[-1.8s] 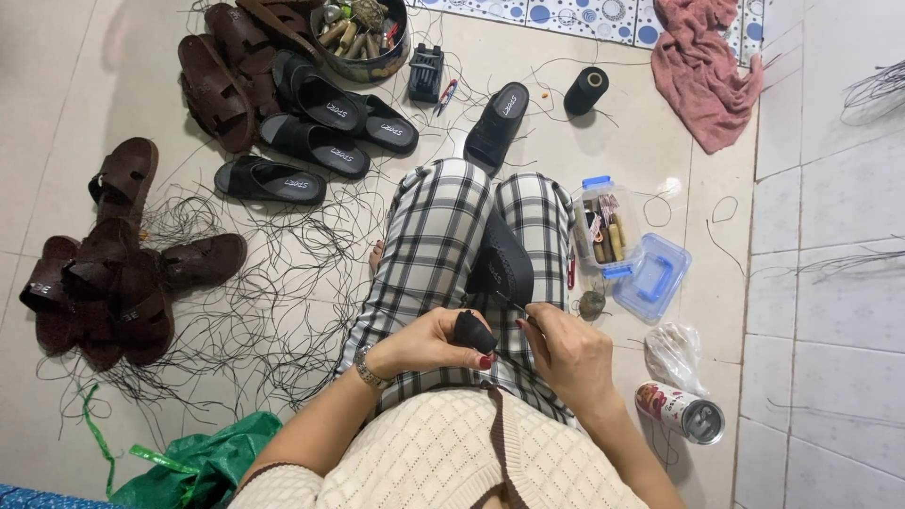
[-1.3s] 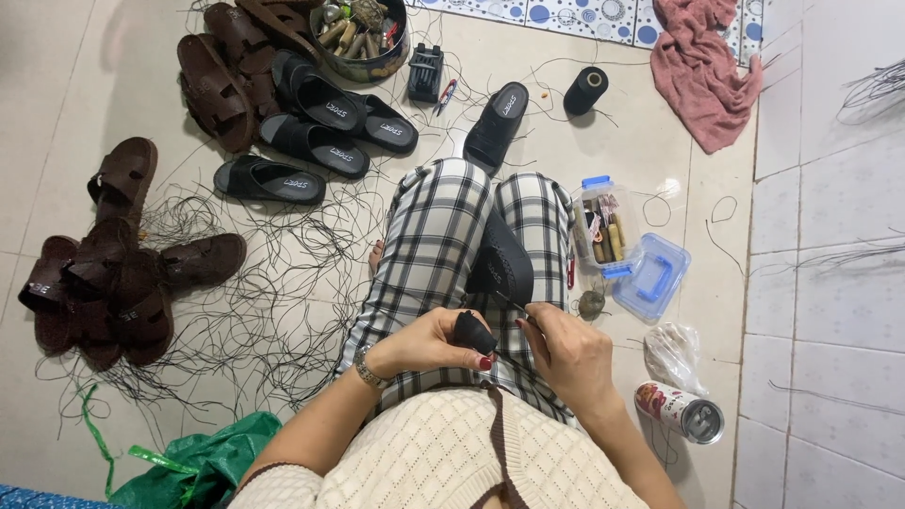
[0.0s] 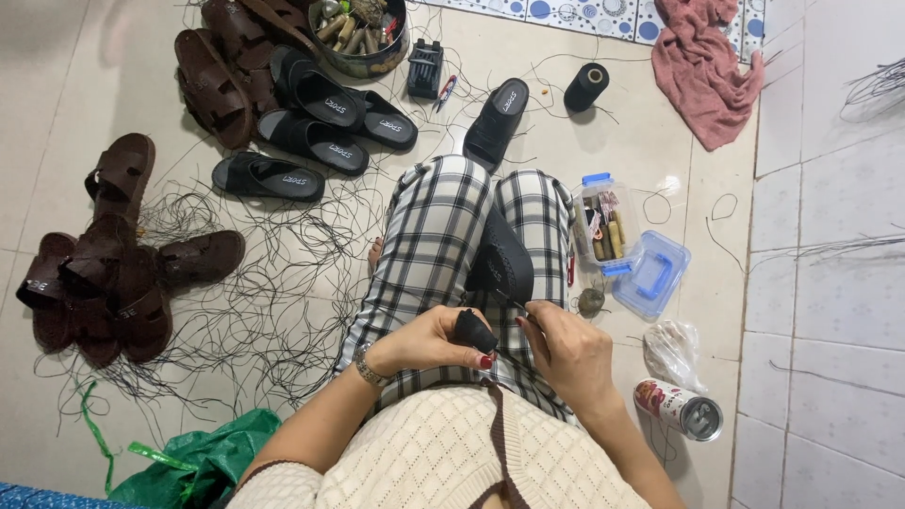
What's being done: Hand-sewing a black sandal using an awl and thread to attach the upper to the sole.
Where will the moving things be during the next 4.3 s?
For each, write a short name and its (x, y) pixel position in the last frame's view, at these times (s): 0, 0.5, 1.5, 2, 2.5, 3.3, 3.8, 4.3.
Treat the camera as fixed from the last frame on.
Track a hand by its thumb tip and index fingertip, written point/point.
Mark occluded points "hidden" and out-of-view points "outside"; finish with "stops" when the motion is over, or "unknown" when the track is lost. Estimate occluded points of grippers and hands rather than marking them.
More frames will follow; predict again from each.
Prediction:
wooden-handled sewing awl: (534, 314) (534, 313) (535, 314) (537, 316) (566, 340) (562, 337) (566, 331) (832, 376)
black stitching thread: hidden hidden hidden (500, 304) (517, 317) (521, 319) (524, 319) (601, 303)
left hand: (485, 366)/(490, 352) (486, 366)/(490, 353) (484, 335)/(492, 315) (493, 311)/(490, 296) (501, 317)/(505, 301) (501, 311)/(499, 292) (493, 319)/(490, 313) (298, 229)/(291, 230)
right hand: (524, 317)/(529, 308) (523, 317)/(528, 308) (526, 311)/(531, 304) (530, 313)/(531, 303) (568, 342)/(552, 322) (530, 337)/(533, 339) (544, 334)/(537, 332) (831, 368)/(837, 369)

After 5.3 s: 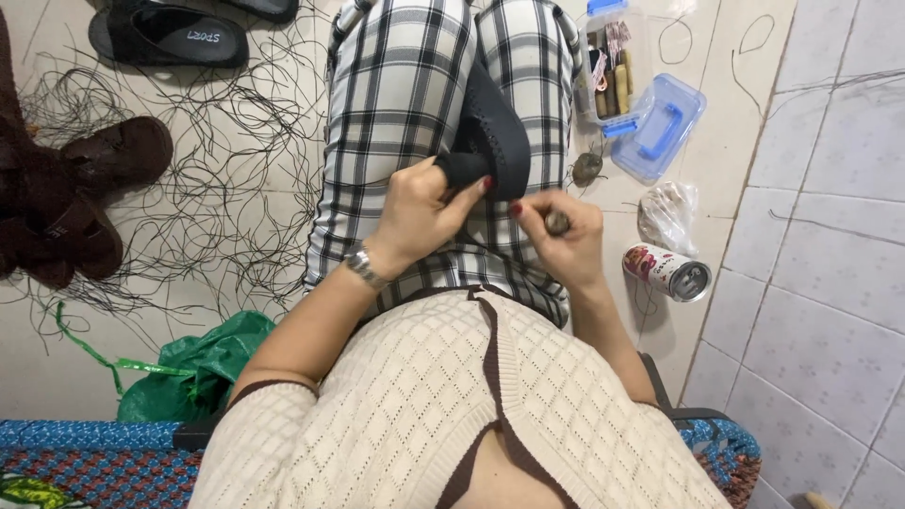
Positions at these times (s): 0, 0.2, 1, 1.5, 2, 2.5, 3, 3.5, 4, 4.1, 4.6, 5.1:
wooden-handled sewing awl: (553, 221) (504, 309) (549, 208) (549, 210) (546, 207) (545, 206) (541, 204) (532, 221) (527, 206) (525, 207) (574, 232) (567, 236)
black stitching thread: (502, 199) (502, 244) hidden hidden hidden hidden hidden hidden (484, 218) (484, 238) (509, 209) (511, 217)
left hand: (486, 186)/(467, 201) (483, 219)/(456, 227) (469, 181)/(449, 170) (489, 169)/(459, 163) (487, 175)/(456, 167) (480, 171)/(449, 172) (468, 159)/(443, 170) (464, 189)/(429, 179) (459, 254)/(473, 226) (450, 248)/(464, 234) (471, 228)/(480, 211) (487, 209)/(486, 187)
right hand: (513, 214)/(515, 222) (490, 300)/(478, 299) (549, 222)/(511, 188) (553, 226)/(516, 182) (545, 220)/(515, 195) (548, 216)/(513, 196) (539, 212)/(511, 195) (528, 223)/(512, 204) (522, 204)/(520, 196) (521, 208)/(518, 200) (584, 249)/(547, 199) (528, 245)/(531, 245)

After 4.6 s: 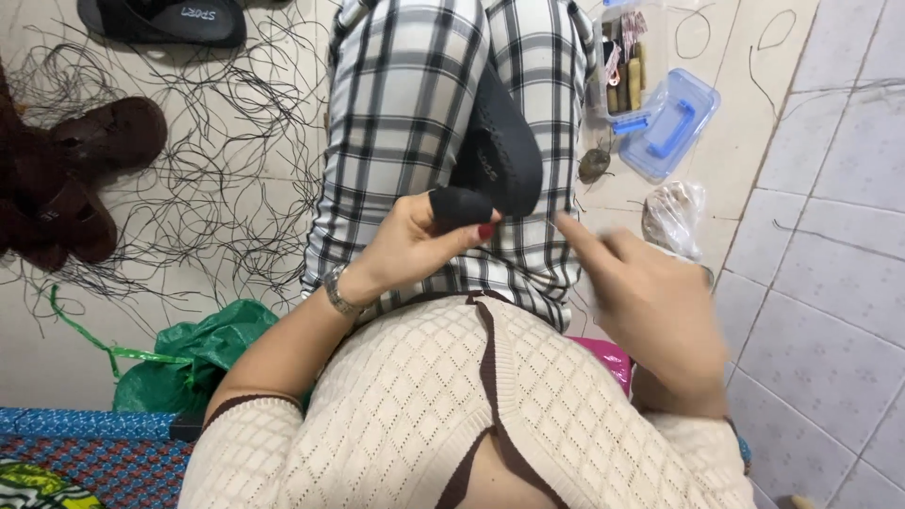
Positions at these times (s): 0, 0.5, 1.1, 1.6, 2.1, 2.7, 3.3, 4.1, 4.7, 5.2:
wooden-handled sewing awl: (591, 246) (582, 249) (543, 256) (742, 162) (559, 184) (570, 224) (575, 252) (562, 219) (560, 211) (559, 208)
black stitching thread: (525, 219) (525, 226) (497, 248) hidden hidden (514, 205) hidden hidden hidden hidden
left hand: (484, 237)/(494, 220) (499, 215)/(499, 192) (489, 246)/(486, 242) (398, 171)/(364, 170) (490, 229)/(460, 232) (499, 185)/(462, 205) (233, 127)/(204, 128) (495, 173)/(472, 158) (498, 171)/(471, 161) (499, 174)/(466, 163)
right hand: (600, 263)/(565, 211) (541, 256)/(544, 256) (518, 248)/(509, 237) (711, 139)/(790, 108) (512, 172)/(536, 136) (529, 203)/(529, 217) (566, 271)/(539, 241) (554, 226)/(528, 185) (554, 217)/(527, 195) (563, 218)/(529, 199)

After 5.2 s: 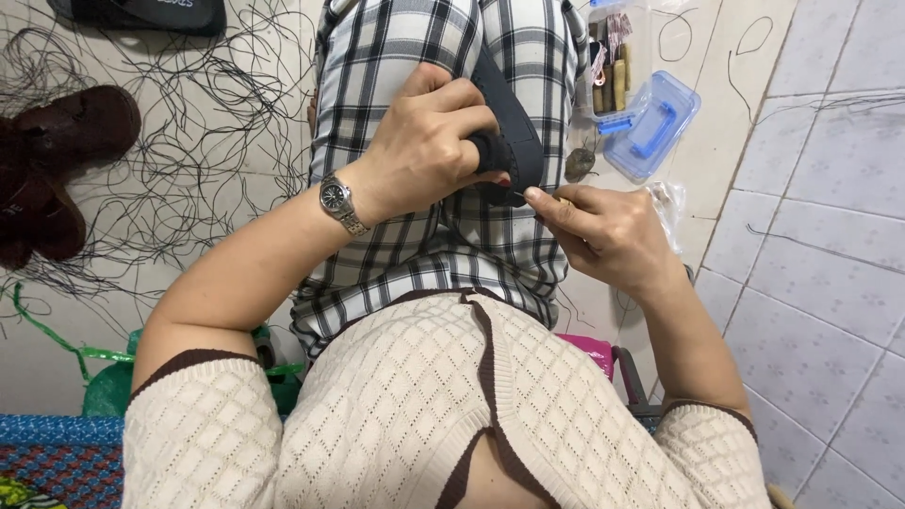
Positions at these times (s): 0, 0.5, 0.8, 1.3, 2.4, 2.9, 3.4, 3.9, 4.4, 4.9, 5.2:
wooden-handled sewing awl: (560, 205) (558, 203) (548, 212) (541, 219) (581, 250) (555, 261) (869, 259) (558, 236) (541, 342) (558, 228) (560, 229)
black stitching thread: hidden hidden hidden (497, 235) (526, 228) (495, 247) (621, 215) (508, 216) hidden hidden hidden
left hand: (501, 169)/(467, 158) (494, 157)/(469, 158) (498, 180)/(470, 168) (471, 248)/(479, 236) (502, 217)/(499, 189) (477, 246)/(475, 234) (257, 163)/(261, 165) (492, 198)/(462, 212) (388, 194)/(381, 180) (443, 167)/(414, 159) (491, 180)/(466, 175)
right hand: (564, 214)/(531, 195) (555, 206)/(531, 190) (547, 206)/(528, 197) (537, 217)/(535, 211) (538, 253)/(543, 256) (535, 263)/(516, 242) (806, 210)/(865, 178) (518, 216)/(521, 233) (525, 323)/(492, 328) (547, 232)/(521, 202) (565, 241)/(526, 201)

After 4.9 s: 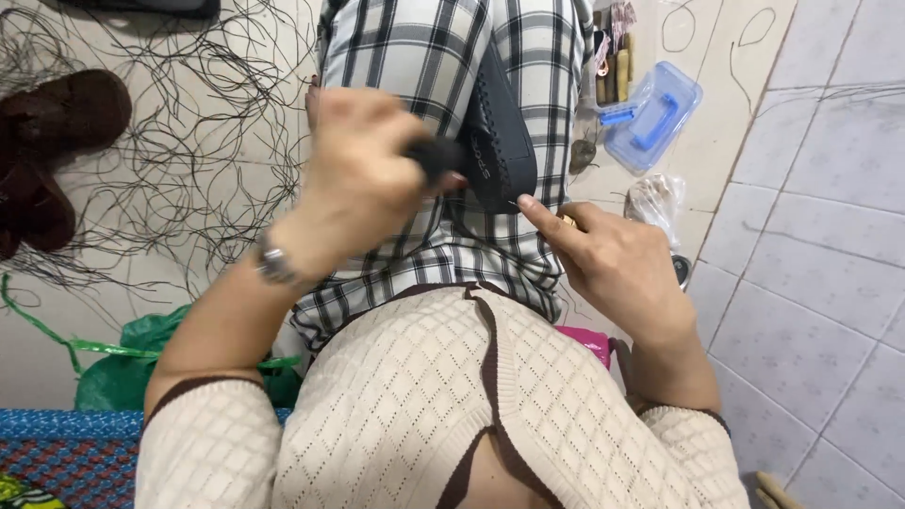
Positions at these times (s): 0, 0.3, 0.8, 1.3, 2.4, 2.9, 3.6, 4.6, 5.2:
black sandal with stitched edge: (499, 137) (508, 130) (507, 129) (507, 135) (510, 135) (510, 135) (506, 136) (501, 129) (505, 78)
wooden-handled sewing awl: (564, 222) (566, 222) (557, 208) (547, 213) (549, 219) (543, 222) (586, 253) (890, 217) (554, 161)
black stitching thread: hidden hidden hidden hidden hidden (486, 214) (524, 231) (638, 210) hidden
left hand: (446, 158)/(417, 149) (495, 172)/(470, 166) (492, 163)/(470, 163) (494, 168)/(468, 168) (483, 228)/(454, 237) (480, 215)/(484, 197) (493, 218)/(494, 191) (151, 111)/(117, 83) (511, 201)/(499, 187)
right hand: (552, 226)/(526, 195) (571, 235)/(532, 194) (550, 221)/(522, 196) (550, 216)/(544, 202) (540, 216)/(545, 214) (543, 220)/(542, 215) (540, 260)/(542, 259) (868, 181)/(886, 202) (518, 141)/(539, 90)

